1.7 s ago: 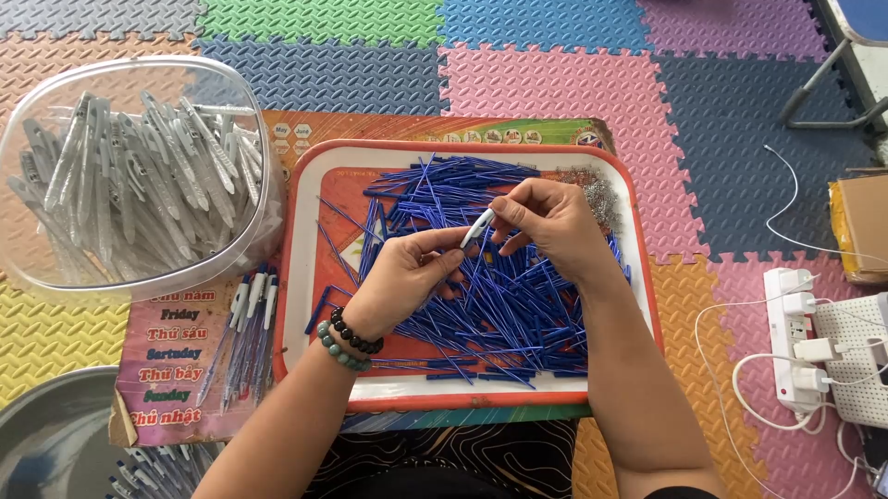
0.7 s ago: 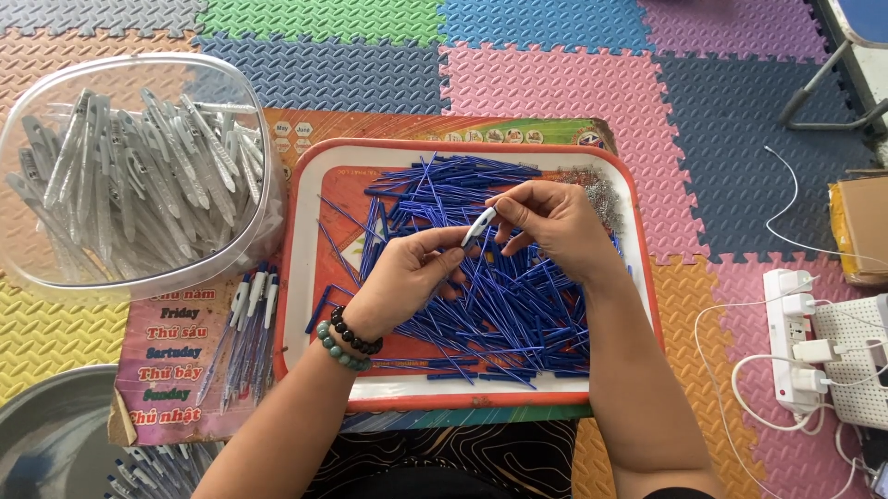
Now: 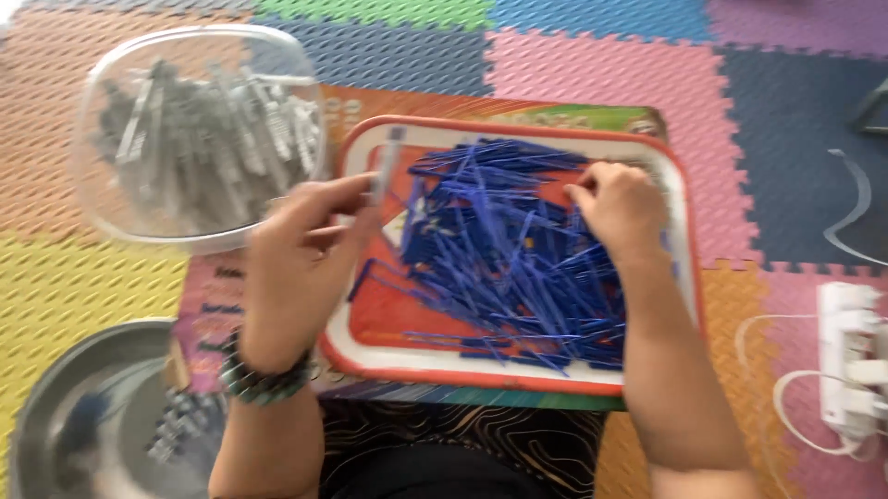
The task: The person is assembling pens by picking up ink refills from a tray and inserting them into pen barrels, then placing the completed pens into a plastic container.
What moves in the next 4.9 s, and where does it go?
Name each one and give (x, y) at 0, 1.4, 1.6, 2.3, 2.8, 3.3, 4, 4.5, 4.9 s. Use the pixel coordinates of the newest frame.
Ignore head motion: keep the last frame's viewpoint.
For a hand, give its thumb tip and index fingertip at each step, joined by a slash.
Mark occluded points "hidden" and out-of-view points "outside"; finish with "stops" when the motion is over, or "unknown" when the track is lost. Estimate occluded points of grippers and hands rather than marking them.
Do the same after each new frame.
clear pen with grey clip: hidden hidden hidden (511, 196) (507, 209) (506, 209) (508, 209) (490, 199) (473, 198)
left hand: (374, 221)/(370, 185) (252, 124)/(202, 123) (253, 144)/(214, 101) (499, 248)/(509, 217) (491, 261)/(501, 227) (486, 258)/(497, 221) (483, 258)/(498, 222) (477, 244)/(483, 209) (473, 240)/(473, 208)
right hand: (571, 189)/(588, 188) (584, 171)/(579, 158) (581, 168)/(580, 156) (562, 160)/(566, 153) (537, 172)/(544, 165) (529, 182)/(533, 177) (528, 181)/(528, 181) (532, 185)/(534, 186) (522, 227)/(533, 233)

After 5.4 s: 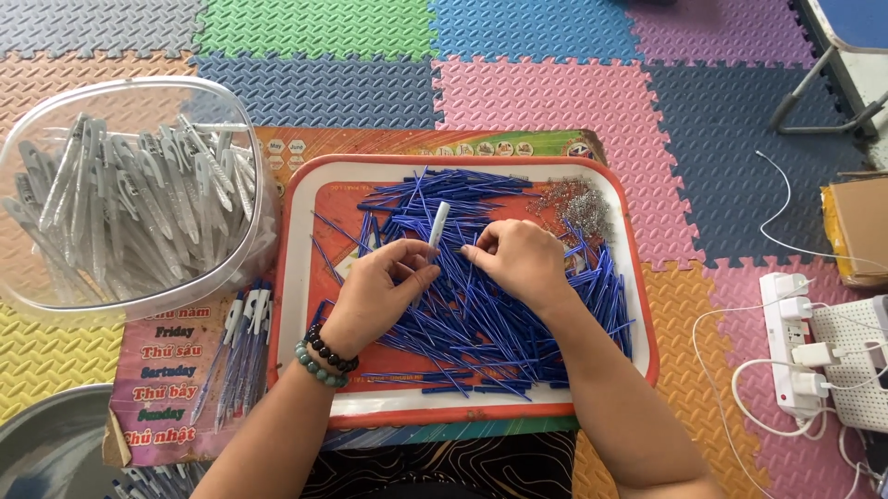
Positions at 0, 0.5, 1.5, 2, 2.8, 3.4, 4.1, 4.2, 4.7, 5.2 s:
clear pen with grey clip: (436, 233) (453, 246) (446, 237) (405, 239) (437, 237) (441, 239) (456, 250) stops
left hand: (433, 272)/(432, 254) (436, 284)/(443, 257) (434, 276)/(440, 249) (411, 249)/(408, 219) (429, 270)/(433, 242) (418, 261)/(429, 236) (437, 278)/(444, 249) stops
right hand: (467, 256)/(482, 257) (562, 169)/(570, 155) (503, 189)/(490, 201) (499, 233)/(500, 223) (478, 225)/(474, 185) (484, 215)/(478, 212) (499, 197)/(497, 189) (497, 198)/(495, 190) (497, 202)/(494, 195) (492, 205)/(484, 201)

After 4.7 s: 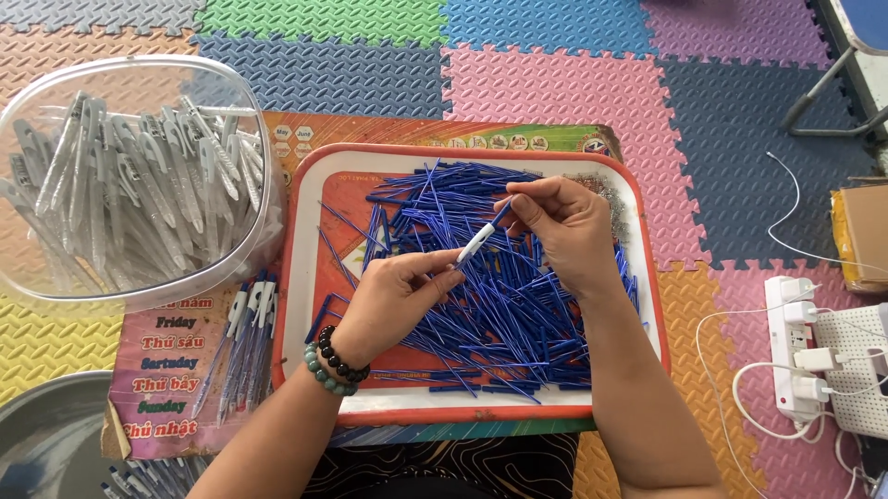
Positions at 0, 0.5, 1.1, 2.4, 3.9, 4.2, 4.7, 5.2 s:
clear pen with grey clip: (473, 245) (470, 242) (469, 241) (478, 245) (478, 249) (332, 283) (255, 306) hidden
left hand: (451, 279)/(458, 249) (449, 276)/(455, 246) (449, 275)/(456, 245) (454, 281)/(463, 252) (456, 284)/(463, 259) (327, 314)/(327, 288) (271, 334)/(256, 315) (126, 185)/(127, 172)
right hand: (516, 198)/(512, 190) (510, 201)/(502, 196) (493, 216)/(494, 218) (501, 215)/(504, 223) (516, 213)/(510, 206) (530, 188)/(531, 180) (554, 197)/(557, 197) (561, 214)/(567, 216)

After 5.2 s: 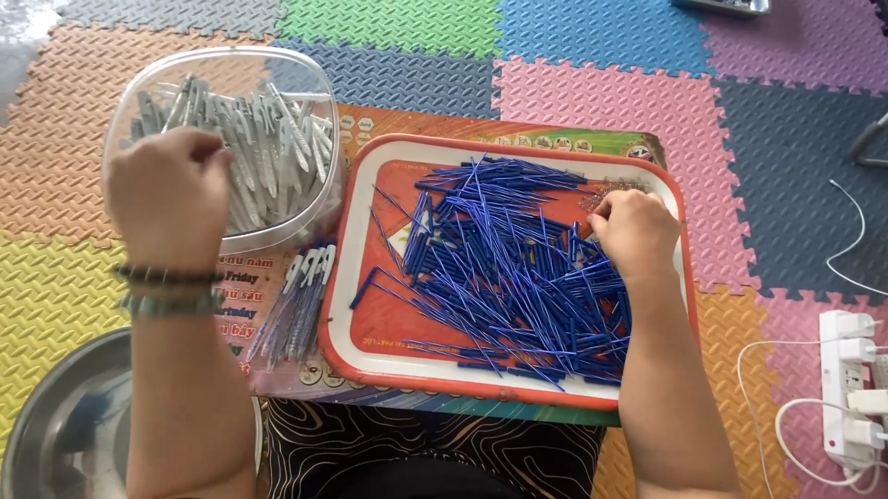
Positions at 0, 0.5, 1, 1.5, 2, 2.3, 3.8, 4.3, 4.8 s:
clear pen with grey clip: hidden hidden (501, 239) (501, 243) (482, 238) (493, 247) (499, 254) (485, 239) (470, 233)
blue ink refill: hidden hidden hidden hidden hidden (577, 210) (520, 225) hidden hidden
left hand: (217, 155)/(219, 144) (280, 152)/(272, 146) (498, 264)/(506, 222) (495, 269)/(502, 224) (485, 252)/(485, 211) (493, 265)/(493, 229) (488, 281)/(495, 247) (487, 255)/(491, 222) (472, 235)/(473, 214)
right hand: (597, 219)/(603, 221) (591, 189)/(590, 181) (554, 186)/(561, 179) (526, 210)/(532, 204) (529, 229)/(538, 227) (606, 168)/(619, 154) (527, 213)/(522, 213) (556, 193)/(551, 191) (548, 237)/(552, 232)

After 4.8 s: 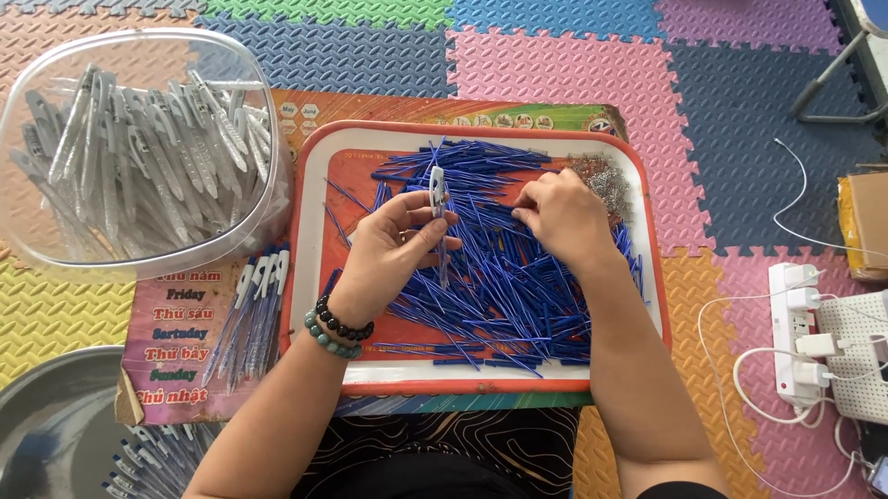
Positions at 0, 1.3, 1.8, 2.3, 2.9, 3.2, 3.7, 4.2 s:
clear pen with grey clip: (438, 218) (461, 231) (470, 233) (469, 230) stops
blue pen plunger: hidden (513, 191) (511, 190) (497, 198) (494, 201) hidden hidden hidden
left hand: (441, 221)/(440, 197) (459, 245)/(465, 217) (460, 255)/(469, 226) (458, 251)/(466, 220) stops
right hand: (521, 215)/(525, 209) (512, 181)/(509, 181) (510, 179)/(515, 179) (510, 178)/(506, 169) (498, 187)/(493, 189) (492, 195)/(487, 200) (487, 196)/(491, 218) (492, 200)/(488, 205)

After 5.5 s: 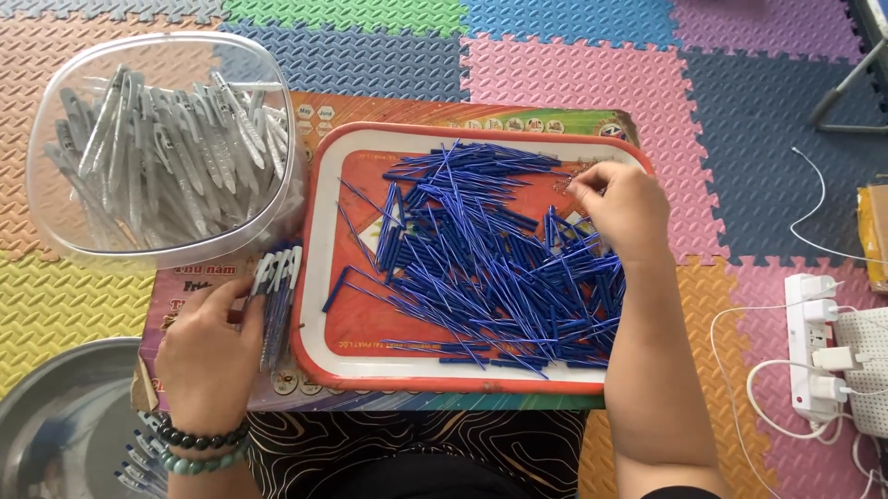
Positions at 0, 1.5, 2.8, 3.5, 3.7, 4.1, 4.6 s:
clear pen with grey clip: hidden hidden (455, 175) (440, 174) (435, 179) (458, 183) (476, 196)
left hand: (255, 304)/(249, 286) (260, 77)/(257, 86) (458, 212)/(461, 196) (445, 216)/(440, 176) (443, 220)/(434, 174) (460, 211)/(466, 199) (472, 217)/(474, 191)
right hand: (577, 189)/(580, 188) (554, 215)/(560, 213) (554, 179)/(551, 173) (551, 178)/(546, 174) (545, 183)/(543, 178) (539, 186)/(540, 181) (525, 181)/(530, 175)

